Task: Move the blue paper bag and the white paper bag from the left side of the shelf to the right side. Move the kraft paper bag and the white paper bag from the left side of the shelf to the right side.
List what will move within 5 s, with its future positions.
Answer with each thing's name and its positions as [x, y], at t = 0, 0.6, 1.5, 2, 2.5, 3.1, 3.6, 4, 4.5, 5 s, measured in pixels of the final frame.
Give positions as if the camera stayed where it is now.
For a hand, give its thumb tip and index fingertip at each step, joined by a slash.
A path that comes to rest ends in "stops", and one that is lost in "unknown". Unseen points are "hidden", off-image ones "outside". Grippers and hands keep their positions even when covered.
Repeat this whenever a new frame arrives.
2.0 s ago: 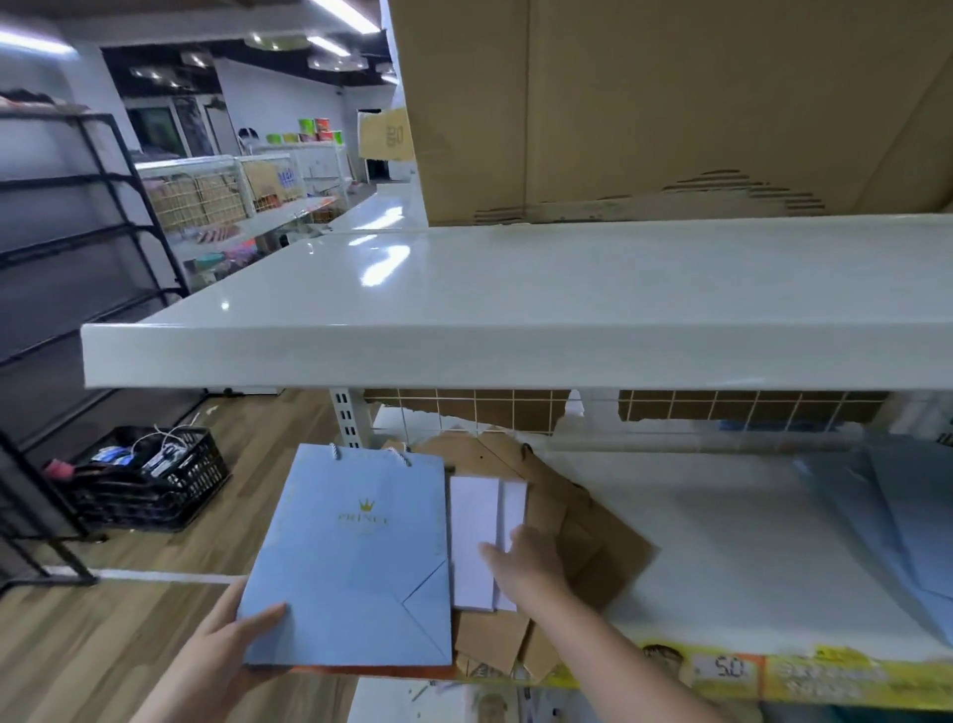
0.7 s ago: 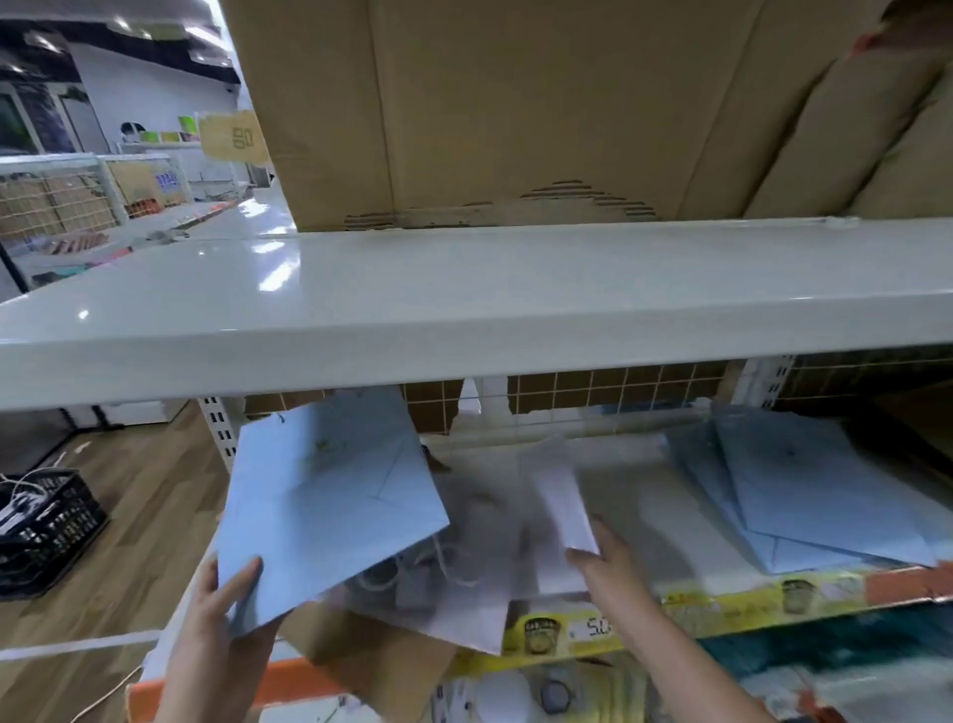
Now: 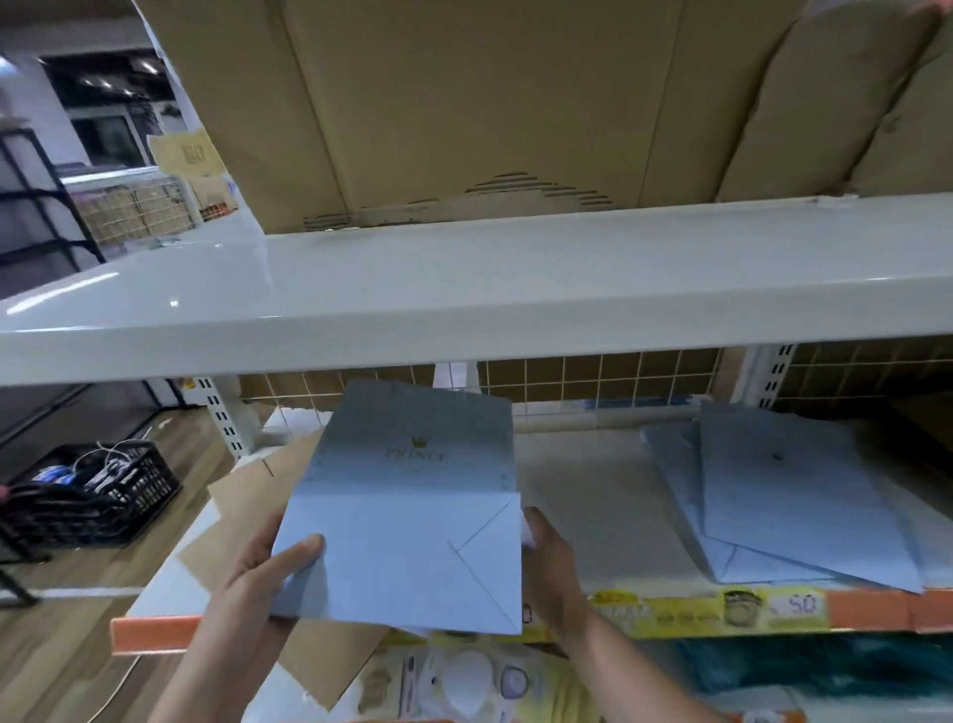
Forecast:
blue paper bag with crown logo: [410, 507] [565, 500] [832, 496] [834, 489] [760, 484] stops
translucent white bag with rope handles: [526, 529] [760, 505] outside outside outside outside outside outside outside hidden
left hand: [326, 543]/[333, 487] [510, 554]/[504, 514] [781, 504]/[736, 494] [917, 502]/[840, 475] [751, 532]/[705, 506] outside outside outside outside outside/[924, 661]
right hand: [517, 548]/[503, 526] [865, 562]/[871, 520] outside outside outside outside outside outside outside outside

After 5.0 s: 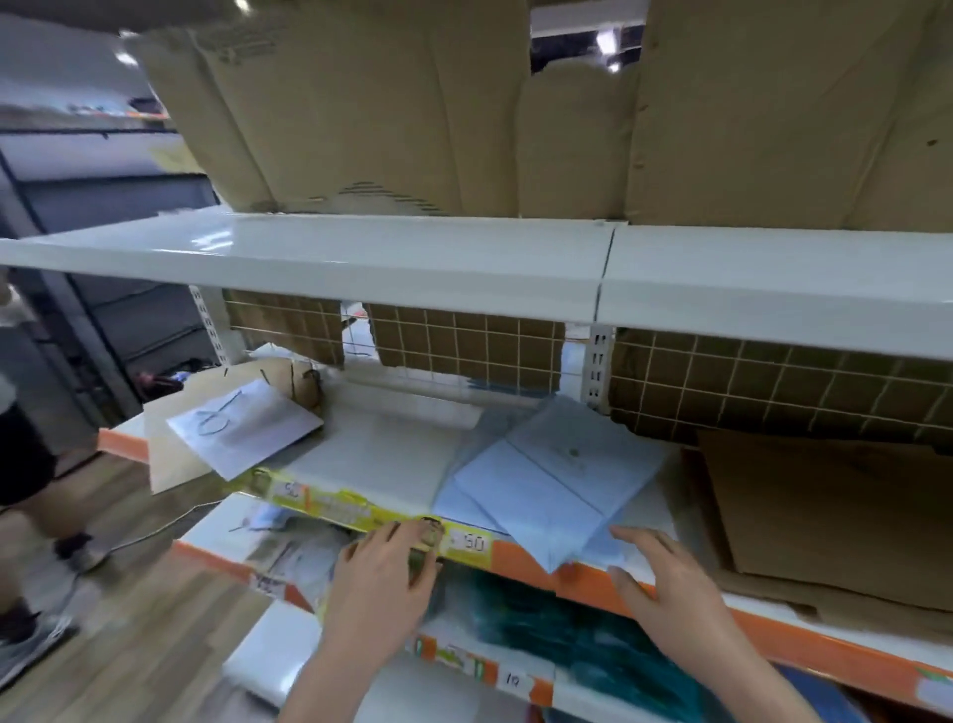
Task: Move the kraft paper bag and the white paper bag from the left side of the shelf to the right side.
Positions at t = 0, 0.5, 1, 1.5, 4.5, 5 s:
translucent white bag with rope handles: [244, 426] [244, 426] [244, 426] [244, 426] [908, 670] outside
brown kraft paper bag: [201, 414] [201, 414] [201, 414] [201, 414] [538, 472] [684, 481]
left hand: [428, 559]/[427, 550] [256, 531]/[259, 535] [189, 456]/[189, 447] [166, 430]/[165, 421] [465, 450]/[446, 437] [612, 440]/[595, 435]
right hand: [608, 558]/[603, 520] [427, 510]/[428, 479] [340, 442]/[343, 422] [284, 451]/[299, 437] outside outside

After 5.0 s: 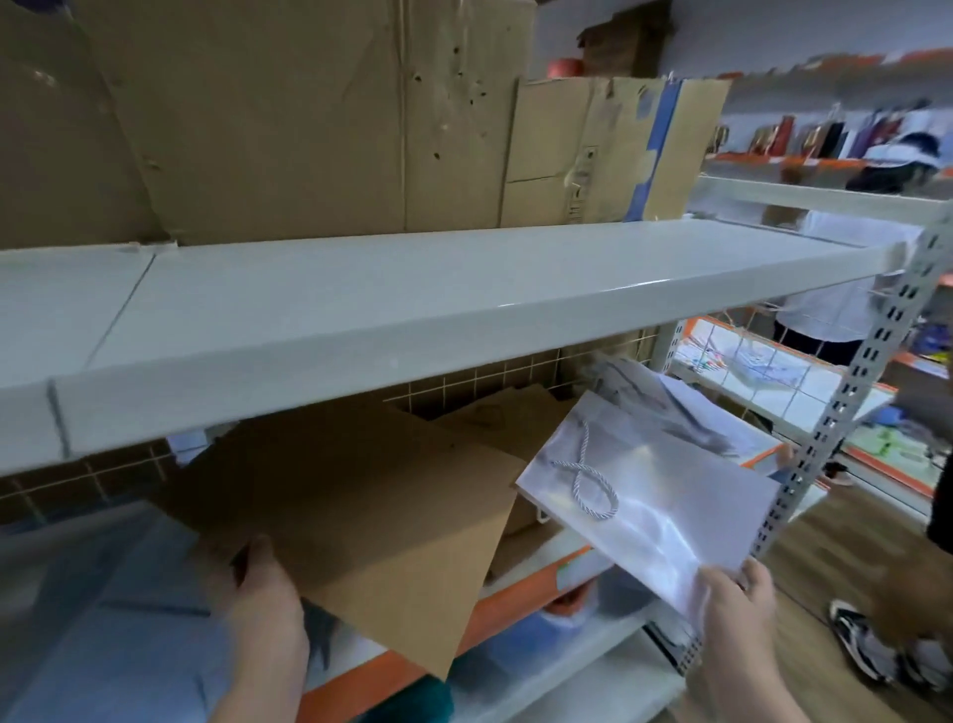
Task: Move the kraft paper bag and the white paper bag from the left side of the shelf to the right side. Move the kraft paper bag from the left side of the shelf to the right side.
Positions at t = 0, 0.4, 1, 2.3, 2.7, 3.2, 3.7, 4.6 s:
translucent white bag with rope handles: [649, 504] [688, 433] [676, 393] [653, 399] stops
brown kraft paper bag: [357, 522] [431, 486] [467, 475] [493, 459] stops
left hand: [253, 534]/[232, 532] [389, 492]/[343, 487] [487, 489]/[410, 516] [513, 480]/[470, 464] [385, 604]/[341, 593] outside outside unknown
right hand: [704, 576]/[714, 552] [738, 487]/[743, 465] [725, 412]/[733, 405] [630, 417]/[622, 398] [537, 505]/[518, 466] outside/[244, 647] outside outside

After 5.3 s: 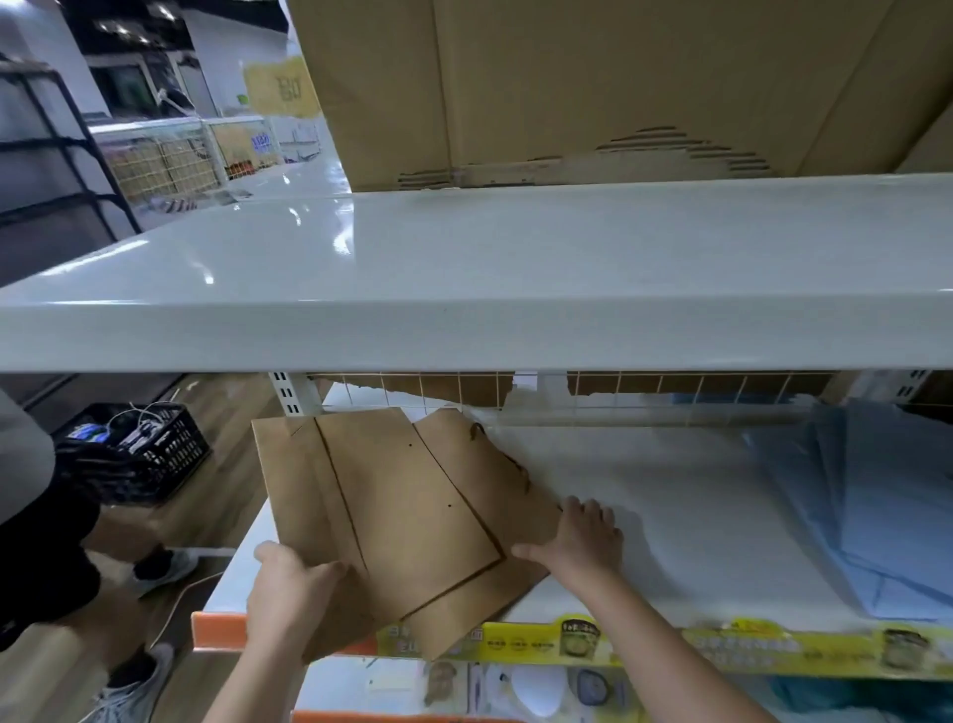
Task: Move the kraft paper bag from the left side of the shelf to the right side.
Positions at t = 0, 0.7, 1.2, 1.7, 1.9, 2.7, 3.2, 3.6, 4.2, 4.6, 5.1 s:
kraft paper bag with folded base: [369, 514] [424, 520] [529, 523] [795, 571] [874, 551] outside outside outside outside outside outside
kraft paper bag with dark handles: [484, 529] [599, 576] [905, 640] outside outside outside outside outside outside outside hidden
left hand: [343, 563]/[290, 567] [376, 556]/[358, 534] [520, 596]/[513, 587] [889, 664]/[862, 642] outside/[937, 585] outside outside outside outside outside outside
right hand: [514, 541]/[565, 501] [685, 572]/[683, 529] outside outside outside outside outside outside outside outside outside

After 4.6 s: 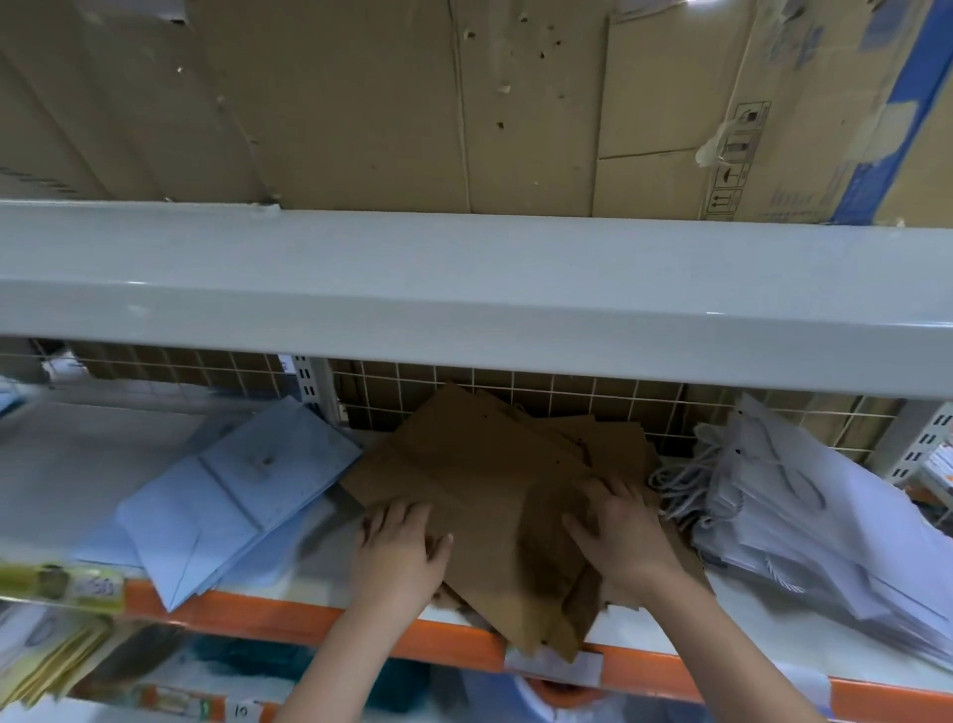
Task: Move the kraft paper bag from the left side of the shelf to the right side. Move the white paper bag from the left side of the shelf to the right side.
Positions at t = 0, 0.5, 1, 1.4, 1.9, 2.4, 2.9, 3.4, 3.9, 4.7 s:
kraft paper bag with folded base: [476, 507] [486, 517] [501, 513] [538, 499] [542, 499] [532, 490] stops
left hand: [448, 524]/[430, 490] [229, 581]/[228, 548] [170, 605]/[164, 561] [286, 565]/[279, 528] [335, 525]/[333, 483] [331, 521]/[330, 481] [96, 577]/[112, 549] outside outside outside
right hand: [566, 512]/[573, 478] [355, 571]/[387, 530] [399, 611]/[394, 543] [486, 554]/[473, 511] [491, 558]/[492, 508] [477, 544]/[478, 494] [272, 554]/[293, 495] outside/[29, 502] outside outside

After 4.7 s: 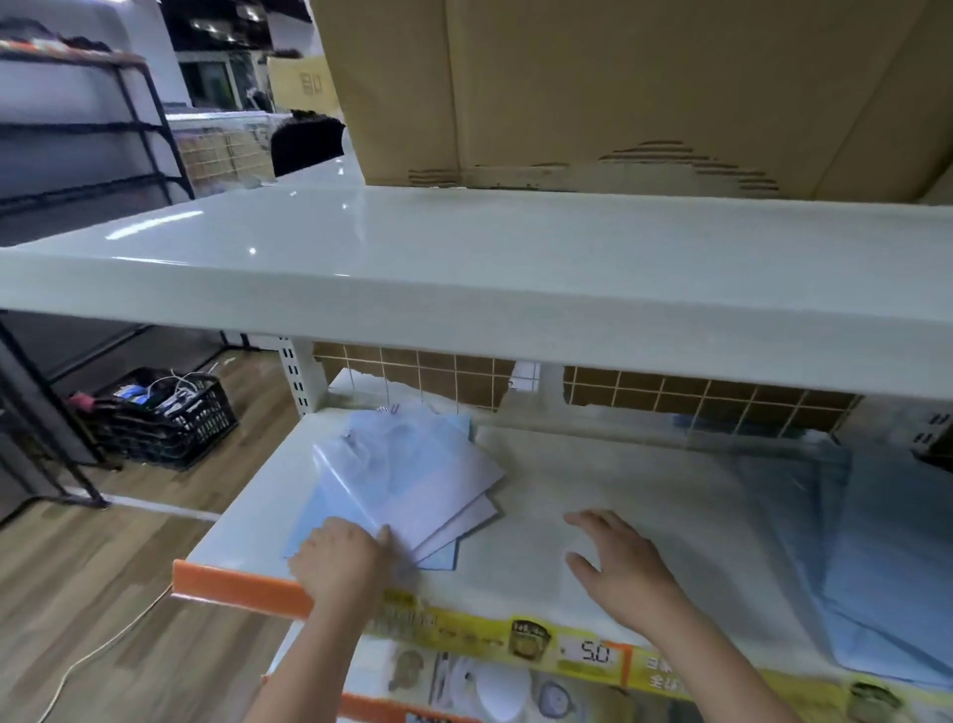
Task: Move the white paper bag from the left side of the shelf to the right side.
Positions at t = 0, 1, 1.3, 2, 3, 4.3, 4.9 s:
frosted white bag with rope handles: [410, 474] [446, 493] [506, 518] outside outside outside outside
frosted white bag with rope handles: [454, 525] [396, 584] [437, 608] [640, 562] outside outside outside
left hand: [383, 519]/[340, 536] [375, 520]/[349, 505] [425, 507]/[434, 479] [607, 544]/[593, 510] outside outside outside
right hand: [568, 543]/[562, 505] [495, 519]/[529, 503] [564, 554]/[577, 538] outside outside outside outside

